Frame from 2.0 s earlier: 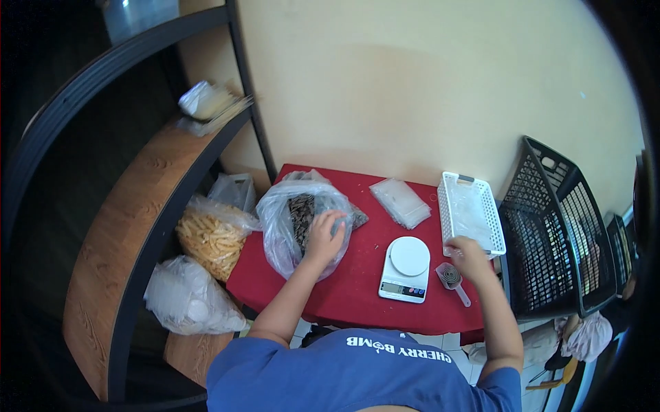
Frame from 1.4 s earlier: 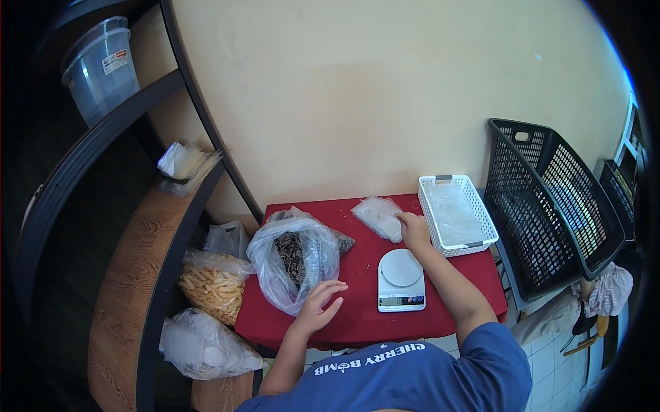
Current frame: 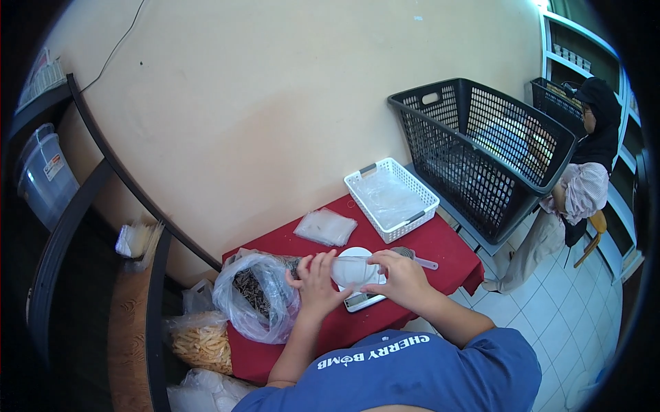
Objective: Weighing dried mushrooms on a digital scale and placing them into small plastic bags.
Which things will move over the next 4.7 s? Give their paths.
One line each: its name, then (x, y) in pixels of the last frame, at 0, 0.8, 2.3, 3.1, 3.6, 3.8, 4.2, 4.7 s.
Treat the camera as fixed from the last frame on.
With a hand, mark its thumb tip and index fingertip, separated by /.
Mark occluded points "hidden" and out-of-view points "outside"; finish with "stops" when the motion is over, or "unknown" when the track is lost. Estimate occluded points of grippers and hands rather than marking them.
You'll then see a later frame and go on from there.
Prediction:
translucent plastic scoop: (406, 256) (402, 257) (390, 220) (349, 267) (267, 293) (281, 290) (296, 293) (268, 287)
small clear plastic bag: (351, 271) (351, 287) (342, 263) (349, 263) stops
left hand: (355, 290)/(333, 253) (371, 298)/(339, 270) (356, 268)/(330, 245) (256, 287)/(227, 289) (267, 321)/(269, 316) (266, 324)/(268, 315) (261, 319)/(263, 304) (261, 323)/(269, 310)
right hand: (365, 289)/(371, 265) (420, 270)/(422, 254) (428, 214)/(404, 202) (371, 268)/(362, 257) (272, 293)/(273, 291) (288, 287)/(289, 286) (305, 295)/(303, 286) (283, 295)/(283, 286)

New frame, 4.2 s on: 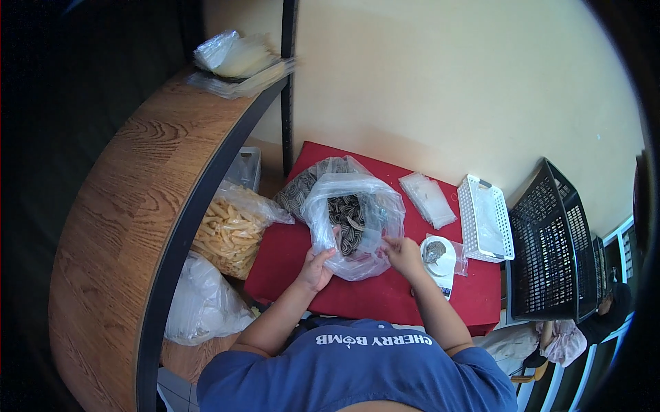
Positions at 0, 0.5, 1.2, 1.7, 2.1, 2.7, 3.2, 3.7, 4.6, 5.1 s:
translucent plastic scoop: (369, 240) (348, 215) (336, 209) (386, 220) (463, 248) (494, 285) (456, 262) (432, 250) (477, 279) (460, 284)
small clear plastic bag: (442, 254) (442, 254) (442, 254) (442, 254) (442, 254) (441, 252) (440, 266) (423, 258) (444, 253) (443, 253)
left hand: (332, 249)/(334, 229) (329, 254)/(337, 240) (327, 258)/(335, 243) (317, 253)/(290, 226) (388, 259)/(397, 258) (447, 276)/(454, 237) (445, 283)/(454, 244) (434, 272)/(436, 237) (455, 270)/(462, 231) (446, 266)/(446, 227)
right hand: (383, 250)/(383, 239) (365, 237)/(368, 226) (355, 226)/(358, 214) (414, 242)/(415, 228) (487, 268)/(489, 255) (515, 301)/(517, 291) (487, 276)/(486, 264) (465, 247)/(457, 241) (492, 295)/(495, 287) (475, 299)/(477, 292)

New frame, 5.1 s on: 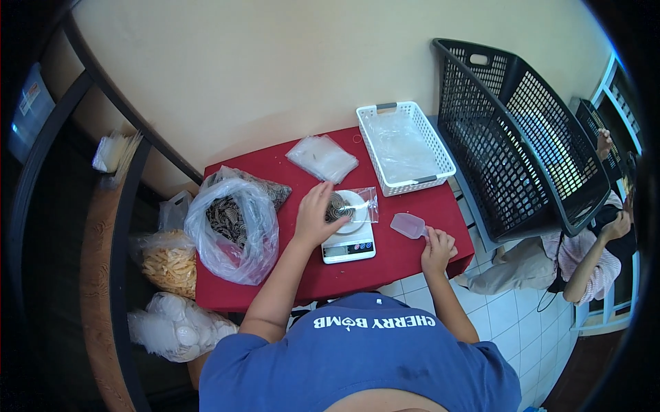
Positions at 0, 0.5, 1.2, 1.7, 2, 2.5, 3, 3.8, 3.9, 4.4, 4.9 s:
small clear plastic bag: (350, 207) (345, 208) (345, 208) (362, 202) (494, 105) hidden hidden hidden hidden hidden hidden
small clear plastic bag: hidden hidden hidden hidden hidden hidden hidden (358, 191) (346, 205) (340, 211) (336, 211)
left hand: (349, 221)/(328, 182) (310, 242)/(295, 220) (314, 242)/(306, 221) (315, 243)/(310, 223) (314, 243)/(308, 225) (316, 242)/(308, 225) (329, 180)/(323, 165) (345, 212)/(347, 210) (346, 230)/(347, 227) (345, 242)/(339, 245) (351, 237)/(344, 245)
right hand: (428, 238)/(429, 229) (427, 238)/(427, 228) (393, 213)/(393, 207) (379, 200)/(377, 192) (536, 101)/(525, 94) (531, 171)/(532, 163) (545, 111)/(538, 94) (357, 224)/(361, 200) (350, 232)/(352, 208) (352, 234)/(350, 227) (353, 234)/(348, 219)

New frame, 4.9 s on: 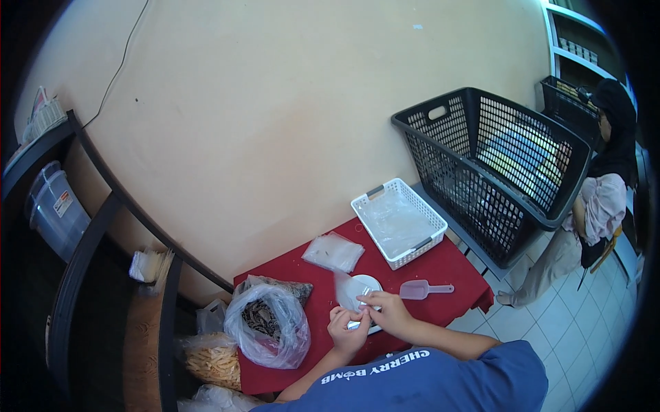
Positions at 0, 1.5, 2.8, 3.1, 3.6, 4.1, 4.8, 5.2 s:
translucent plastic scoop: (417, 289) (400, 274) (289, 324) (284, 319) (279, 318) (272, 302) (253, 302) (230, 284)
small clear plastic bag: (349, 293) (305, 370) (266, 361) (265, 357) (257, 362) (246, 338) (253, 315) (230, 338)
left hand: (366, 310)/(361, 318) (286, 366)/(294, 343) (260, 344)/(258, 332) (262, 344)/(259, 330) (262, 357)/(245, 341) (260, 341)/(238, 324) (266, 316)/(250, 296) (228, 324)/(219, 311)
right hand: (367, 307)/(360, 297) (417, 279)/(419, 270) (285, 315)/(286, 317) (280, 319)/(281, 323) (281, 315)/(279, 317) (287, 298)/(291, 303) (249, 294)/(254, 296) (234, 280)/(236, 277)

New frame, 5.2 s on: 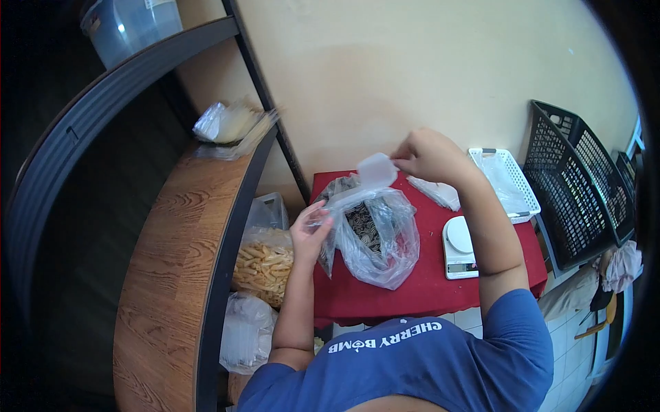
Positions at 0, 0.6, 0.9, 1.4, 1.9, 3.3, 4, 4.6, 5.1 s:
translucent plastic scoop: (377, 171) (366, 230) (363, 229) (384, 223) (416, 234) (506, 252) stops
small clear plastic bag: (325, 240) (329, 281) (333, 281) (350, 249) (391, 251) (424, 253) (478, 233) (471, 235) (471, 235)
left hand: (334, 222)/(322, 202) (333, 282)/(312, 253) (342, 285)/(322, 252) (368, 255)/(345, 225) (408, 256)/(393, 217) (438, 248)/(414, 230) (481, 250)/(477, 208) (439, 259)/(433, 244) (438, 257)/(433, 243)
right hand: (399, 167)/(396, 165) (373, 232)/(373, 234) (376, 234)/(374, 237) (413, 218)/(409, 221) (443, 223)/(437, 222) (514, 268)/(516, 260) stops

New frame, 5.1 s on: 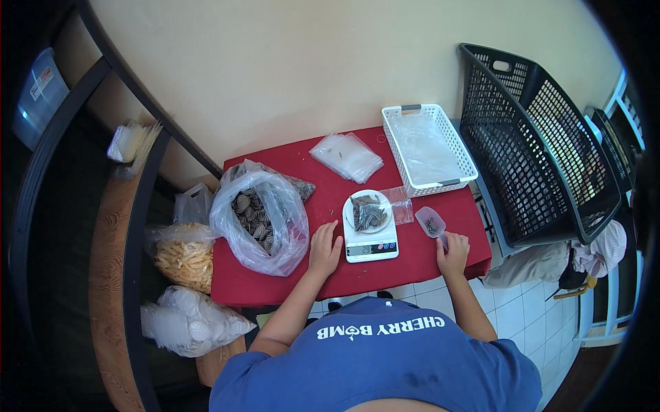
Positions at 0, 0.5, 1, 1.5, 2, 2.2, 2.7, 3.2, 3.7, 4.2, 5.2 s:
small clear plastic bag: (377, 211) (390, 208) (410, 212) (404, 196) (404, 198) (401, 197) (406, 199) (410, 201) (406, 203) stops
left hand: (340, 238)/(335, 222) (391, 229)/(387, 183) (402, 229)/(417, 194) (404, 220)/(424, 195) (400, 219)/(421, 193) (400, 218)/(420, 196) (411, 210)/(426, 199) (414, 212)/(430, 200) (410, 216)/(428, 202) (420, 212)/(432, 203) (396, 212)/(412, 188)

